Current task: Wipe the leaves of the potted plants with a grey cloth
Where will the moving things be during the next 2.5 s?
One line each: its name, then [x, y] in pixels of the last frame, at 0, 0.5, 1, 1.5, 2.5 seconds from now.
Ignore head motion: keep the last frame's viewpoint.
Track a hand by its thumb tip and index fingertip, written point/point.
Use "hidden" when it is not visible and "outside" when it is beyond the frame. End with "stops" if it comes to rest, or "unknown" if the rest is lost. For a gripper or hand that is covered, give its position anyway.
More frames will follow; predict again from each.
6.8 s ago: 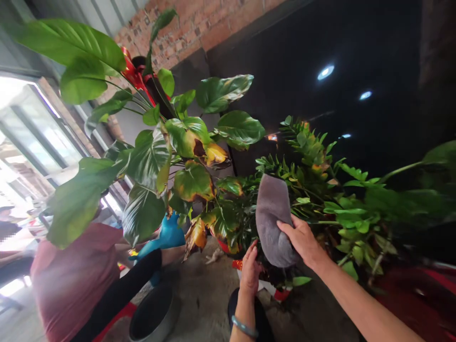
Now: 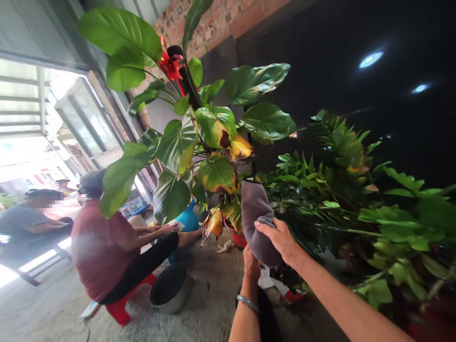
grey cloth: [259, 223] [260, 229] [285, 235] [299, 217] [307, 250]
right hand: [256, 228]/[257, 233] [259, 237]/[261, 240] [285, 244]/[285, 247] [301, 226]/[300, 228] [311, 243]/[306, 244]

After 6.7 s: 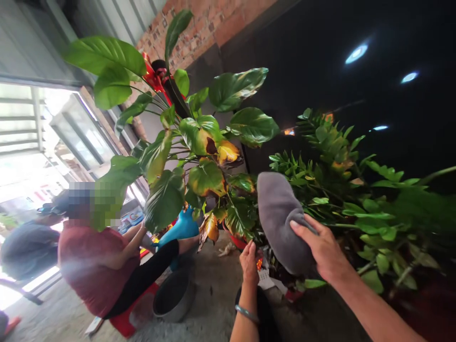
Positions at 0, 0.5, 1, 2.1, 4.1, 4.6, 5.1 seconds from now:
grey cloth: [283, 222] [303, 214] [313, 217] [311, 252] [256, 226] [266, 243] [279, 250]
left hand: [257, 241]/[257, 243] [279, 248]/[276, 251] [279, 252]/[276, 251] [277, 253]/[275, 253] unknown
right hand: [289, 228]/[287, 226] [308, 223]/[309, 221] [317, 224]/[319, 221] [314, 243]/[317, 248] [259, 233]/[261, 234] [270, 241]/[268, 238] [284, 244]/[285, 244]

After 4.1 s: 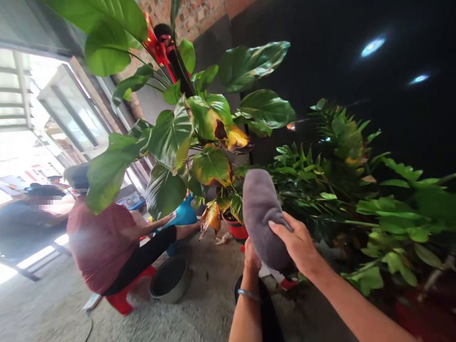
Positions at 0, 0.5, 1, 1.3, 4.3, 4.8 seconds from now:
grey cloth: [264, 218] [275, 236] [289, 243] [294, 291] [264, 217] [268, 234]
right hand: [269, 225]/[269, 226] [280, 234]/[277, 231] [296, 238]/[295, 238] [306, 271]/[307, 269] [268, 223]/[269, 229] [277, 236]/[273, 239]

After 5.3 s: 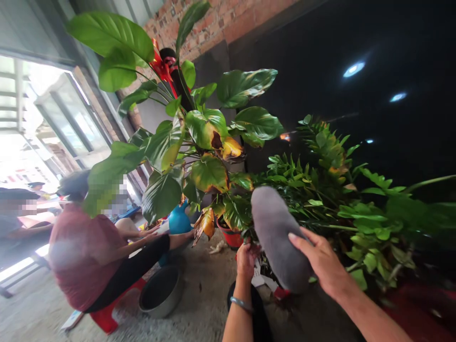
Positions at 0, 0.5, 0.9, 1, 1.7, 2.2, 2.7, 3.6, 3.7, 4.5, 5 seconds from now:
grey cloth: [279, 237] [302, 242] [300, 306] [303, 253] [304, 264] [287, 291] [292, 279] [302, 257] [306, 276] [276, 223] [239, 216]
left hand: [251, 244]/[250, 245] [252, 242]/[250, 241] [252, 243]/[249, 241] [252, 243]/[250, 241] [262, 265]/[264, 261] [283, 297]/[284, 294] unknown
right hand: [289, 238]/[287, 236] [309, 240]/[307, 240] [304, 270]/[305, 271] [309, 248]/[305, 247] [307, 269]/[302, 264] [294, 298]/[283, 281] [316, 237]/[315, 239] [324, 235]/[313, 239] [324, 236]/[313, 240] [325, 240]/[312, 242] [324, 242]/[313, 243]

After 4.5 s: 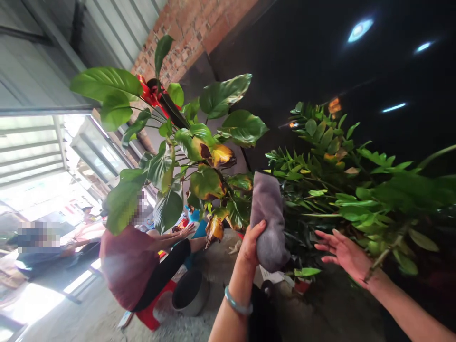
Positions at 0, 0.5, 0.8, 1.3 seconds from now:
grey cloth: [268, 220] [237, 218] [246, 256] [267, 288]
left hand: [272, 229]/[274, 228] [241, 221]/[243, 223] [244, 245]/[247, 246] [259, 269]/[262, 270]

